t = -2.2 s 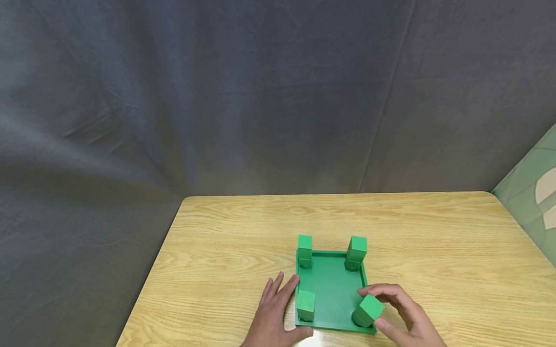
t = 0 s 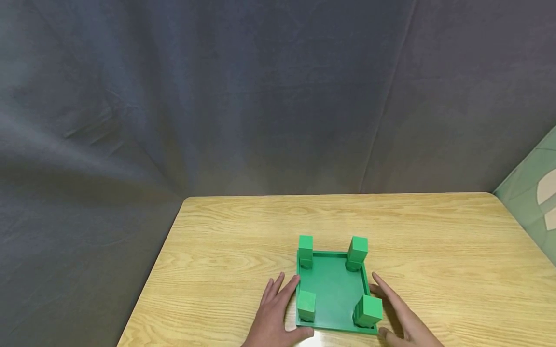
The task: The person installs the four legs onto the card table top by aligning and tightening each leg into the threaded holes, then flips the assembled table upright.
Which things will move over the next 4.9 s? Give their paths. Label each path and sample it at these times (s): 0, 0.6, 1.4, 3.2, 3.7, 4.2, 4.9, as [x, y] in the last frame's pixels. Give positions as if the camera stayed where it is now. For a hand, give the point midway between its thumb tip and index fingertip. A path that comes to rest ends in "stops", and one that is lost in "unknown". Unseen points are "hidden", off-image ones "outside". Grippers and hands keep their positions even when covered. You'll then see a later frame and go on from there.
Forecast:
green square table top with legs: [334, 290] [334, 290] [333, 289] [338, 286] [343, 293] stops
green block table leg: [367, 311] [367, 311] [367, 311] [373, 300] [380, 278] [378, 262] [371, 239]
left hand: [313, 300] [312, 299] [312, 299] [305, 296] [308, 289] [304, 280] [309, 277]

